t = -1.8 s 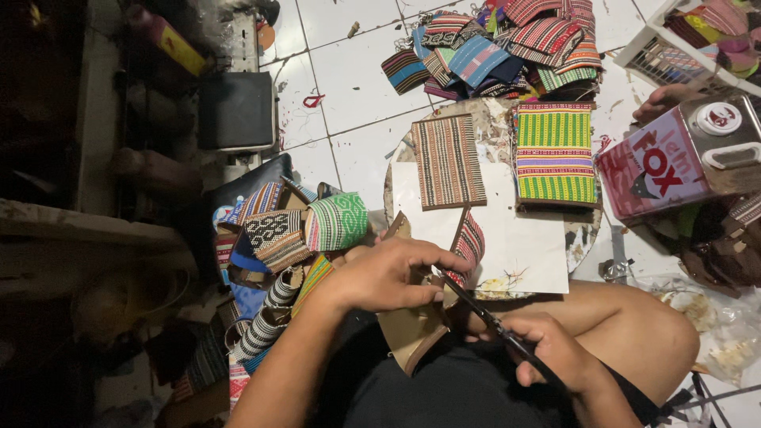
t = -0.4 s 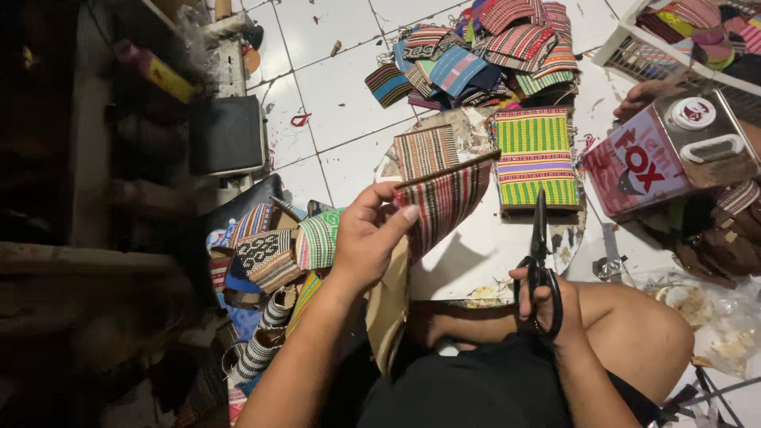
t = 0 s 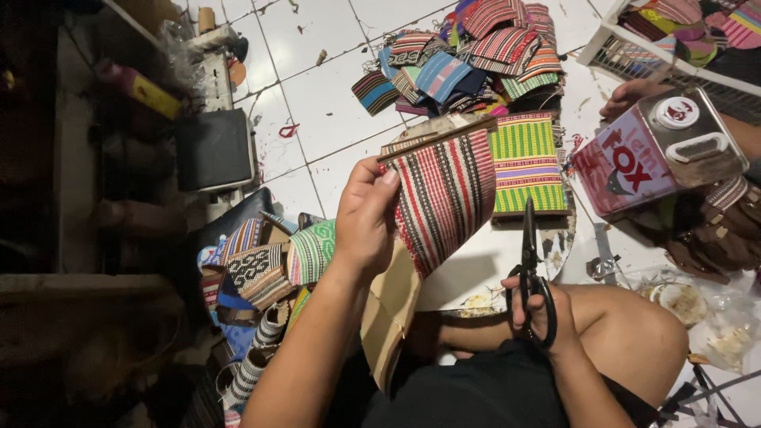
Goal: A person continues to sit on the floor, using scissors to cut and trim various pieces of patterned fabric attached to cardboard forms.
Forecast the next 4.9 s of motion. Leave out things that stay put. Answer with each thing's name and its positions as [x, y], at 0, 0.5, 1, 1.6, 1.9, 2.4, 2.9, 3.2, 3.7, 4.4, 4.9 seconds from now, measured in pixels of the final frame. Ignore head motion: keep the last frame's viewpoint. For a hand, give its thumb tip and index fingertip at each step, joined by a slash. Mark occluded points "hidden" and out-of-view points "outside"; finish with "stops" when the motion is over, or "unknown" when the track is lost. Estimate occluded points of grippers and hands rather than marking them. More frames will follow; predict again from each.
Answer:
black scissors: [529, 273] [526, 275] [524, 275] [523, 272] [526, 273] [525, 277] [458, 339] [448, 344] [445, 342] [477, 317] [492, 318]
red, white and black striped fabric panel: [442, 196] [415, 177] [421, 170] [422, 176] [412, 184] stops
brown and cream striped fabric panel: [392, 291] [392, 291] [392, 291] [392, 291] [392, 291] [420, 282] [402, 288] [396, 292] [391, 292] [393, 288] [409, 278]
green and white patterned fabric panel: [380, 351] [380, 351] [380, 351] [380, 351] [380, 351] [398, 346] [391, 347] [392, 349] [393, 348] [398, 343] [375, 317]
left hand: [397, 170]/[401, 160] [391, 174]/[373, 150] [394, 171]/[393, 154] [400, 178]/[380, 153] [373, 189]/[363, 178] [367, 287]/[354, 285] [378, 313]/[392, 283] [384, 319]/[394, 288] [384, 314]/[392, 287] [383, 309]/[385, 278] [435, 334]/[433, 324]
right hand: [537, 299]/[502, 284] [530, 299]/[504, 284] [527, 299]/[503, 284] [528, 296]/[502, 283] [531, 296]/[504, 284] [527, 301]/[501, 286] [477, 389]/[453, 346] [451, 380]/[443, 355] [458, 379]/[442, 353] [467, 338]/[465, 329] [482, 340]/[479, 332]

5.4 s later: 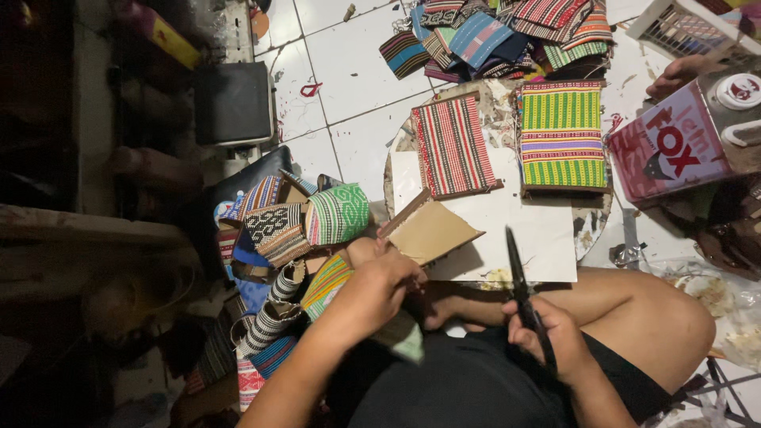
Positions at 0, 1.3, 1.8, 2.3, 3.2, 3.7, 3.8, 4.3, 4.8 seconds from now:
black scissors: [523, 300] [485, 329] [527, 299] [560, 244] [548, 249] [548, 249] [547, 249] [549, 251] [497, 340]
brown and cream striped fabric panel: [430, 231] [468, 253] [414, 220] [456, 184] [456, 144] [455, 126] [455, 126] [453, 143] [453, 143]
orange patterned fabric panel: hidden [420, 290] [456, 339] [456, 339] [456, 339] [456, 339] [456, 339] [457, 336] [469, 334]
green and white patterned fabric panel: [398, 333] [401, 339] [419, 332] [419, 332] [419, 332] [419, 332] [419, 332] [422, 335] [431, 337]
left hand: [402, 287]/[421, 282] [427, 295]/[439, 267] [401, 249]/[389, 240] [428, 155]/[421, 134] [419, 133]/[406, 108] [503, 186]/[499, 161] [500, 188]/[496, 160] [439, 310]/[444, 270] [438, 300]/[446, 291]
right hand: [517, 333]/[506, 312] [486, 380]/[479, 341] [541, 342]/[504, 303] [567, 270]/[530, 252] [546, 273]/[525, 257] [547, 270]/[525, 257] [546, 270]/[525, 256] [546, 275]/[523, 257] [523, 386]/[497, 362]

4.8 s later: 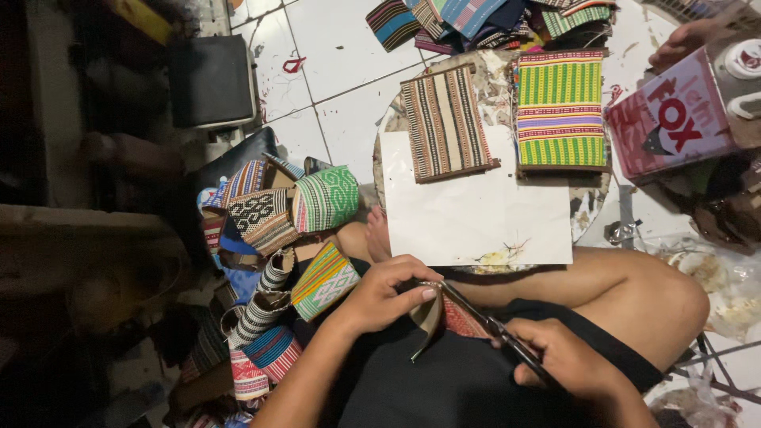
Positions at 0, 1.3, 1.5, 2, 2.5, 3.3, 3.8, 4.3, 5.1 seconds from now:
black scissors: [493, 327] [525, 332] [553, 271] [581, 244] [669, 222] [537, 307] [496, 320] [489, 301] [531, 296]
orange patterned fabric panel: [464, 319] [475, 290] [479, 284] [483, 263] [537, 253] [461, 211] [464, 215] [464, 215] [451, 229]
green and white patterned fabric panel: [426, 323] [456, 316] [457, 318] [492, 327] [512, 318] [451, 280] [454, 291] [455, 295] [433, 291]
left hand: [432, 290]/[441, 279] [434, 287]/[449, 279] [429, 291]/[446, 284] [430, 268]/[417, 250] [475, 299]/[483, 288] [433, 273]/[441, 215] [426, 279]/[443, 217] [431, 275]/[443, 216] [434, 257]/[438, 238]
right hand: [520, 375]/[493, 349] [525, 365]/[504, 325] [498, 322]/[512, 272] [509, 290]/[527, 260] [578, 269]/[586, 229] [553, 357]/[517, 308] [510, 365]/[490, 332] [486, 358]/[497, 310] [534, 343]/[517, 298]

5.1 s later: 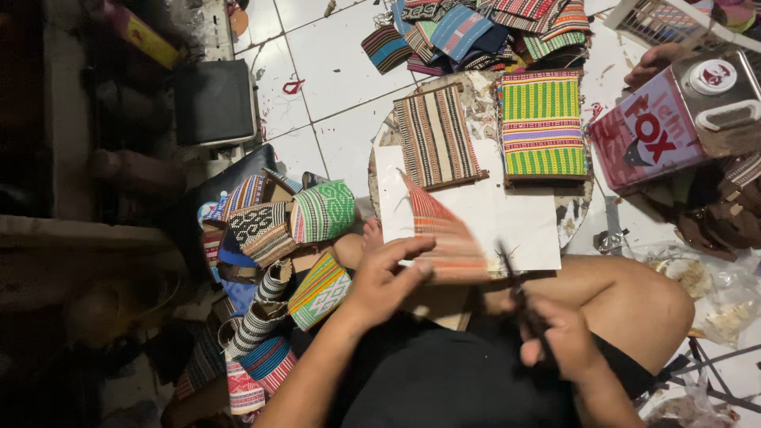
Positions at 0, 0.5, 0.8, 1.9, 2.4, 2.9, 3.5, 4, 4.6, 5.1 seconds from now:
black scissors: [523, 303] [546, 233] [540, 235] [539, 235] [539, 235] [539, 234] [547, 235] [545, 236] [529, 255] [522, 265]
orange patterned fabric panel: [444, 238] [456, 177] [439, 132] [437, 132] [438, 131] [438, 124] [441, 133] stops
green and white patterned fabric panel: [438, 307] [438, 307] [438, 307] [438, 307] [438, 307] [438, 307] [438, 307] [437, 295] [466, 270] [465, 264]
left hand: [427, 263]/[431, 245] [432, 181]/[432, 139] [422, 159]/[414, 132] [434, 190]/[408, 149] [443, 192]/[416, 157] [471, 149]/[447, 106] [458, 226]/[457, 217] [431, 308]/[447, 292] [431, 262]/[444, 255] [441, 270]/[433, 240]
right hand: [527, 347]/[510, 305] [547, 254]/[519, 240] [541, 257]/[515, 242] [538, 257]/[516, 245] [537, 259]/[516, 245] [538, 257]/[515, 245] [537, 249]/[518, 242] [533, 250]/[520, 246] [490, 291]/[490, 282] [490, 282]/[517, 291]

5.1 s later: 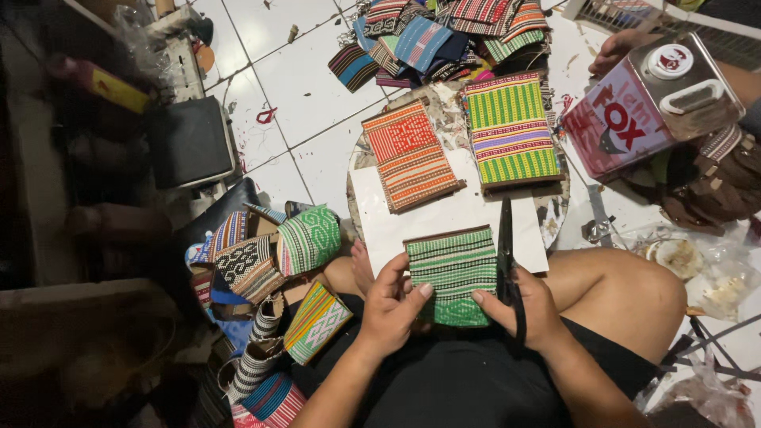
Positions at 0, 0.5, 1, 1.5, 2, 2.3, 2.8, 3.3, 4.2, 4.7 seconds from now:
black scissors: [508, 271] [513, 271] [524, 274] [522, 252] [515, 248] [517, 247] [521, 247] [520, 237] [492, 263] [477, 278]
green and white patterned fabric panel: [452, 276] [454, 275] [413, 276] [361, 298] [402, 190] [407, 151] [402, 152] [397, 161] stops
green and white patterned fabric panel: [309, 239] [309, 239] [309, 239] [309, 239] [309, 239] [309, 239] [309, 239] [307, 240] [302, 272] [277, 276]
strip of joined black-and-white patterned panels: [249, 269] [249, 269] [249, 269] [249, 269] [249, 269] [249, 269] [249, 269] [239, 264] [172, 311] [261, 355]
left hand: [427, 287]/[416, 257] [426, 288]/[416, 257] [388, 269]/[386, 229] [368, 243]/[398, 232] [367, 162]/[368, 151] [390, 148]/[361, 133] [387, 159]/[358, 138] [289, 282]/[273, 260] [217, 352]/[209, 339] [218, 328]/[200, 333]
right hand: [478, 292]/[506, 297] [481, 293]/[516, 304] [494, 304]/[493, 279] [495, 271]/[494, 263] [492, 265]/[490, 258] [494, 266]/[492, 257] [496, 263]/[494, 257] [494, 256]/[494, 252] [501, 226]/[501, 223] [460, 305]/[461, 291]

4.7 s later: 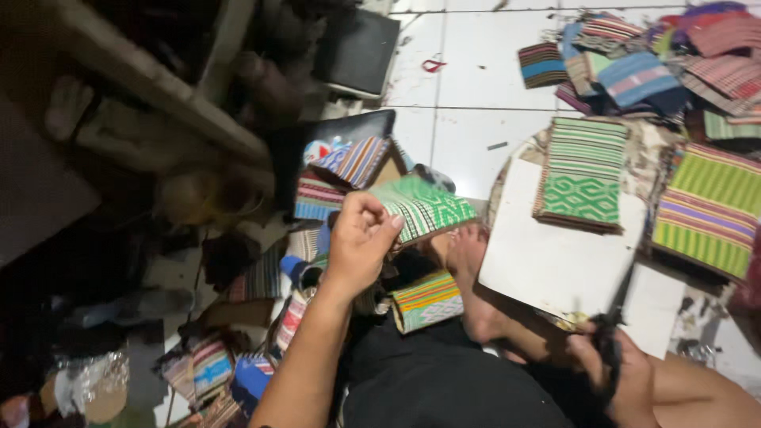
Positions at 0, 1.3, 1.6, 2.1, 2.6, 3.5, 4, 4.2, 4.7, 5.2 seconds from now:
black scissors: [611, 327] [553, 343] [548, 350] [541, 356] [539, 354] [546, 359] [612, 321] [654, 330] [642, 347] [659, 340]
green and white patterned fabric panel: [426, 208] [523, 258] [529, 260] [512, 260] [496, 252] [496, 250] [512, 331] [528, 340] [535, 329] [568, 277]
strip of joined black-and-white patterned panels: [383, 264] [442, 321] [435, 312] [436, 256] [425, 254] [423, 255] [419, 303] [420, 289] [446, 319] [469, 312]
left hand: [398, 218]/[381, 213] [496, 264]/[512, 250] [505, 280]/[531, 255] [493, 295]/[538, 275] [506, 303]/[518, 287] [511, 298]/[513, 287] [538, 403]/[558, 377] [506, 374]/[514, 355] [486, 299]/[503, 279] [521, 285]/[542, 267]
right hand: [575, 339]/[580, 328] [541, 379]/[525, 329] [543, 388]/[535, 331] [541, 387]/[522, 353] [548, 392]/[522, 361] [551, 406]/[530, 367] [561, 346]/[565, 324] [587, 347]/[597, 325] [601, 366]/[613, 334] [627, 354]/[645, 331]

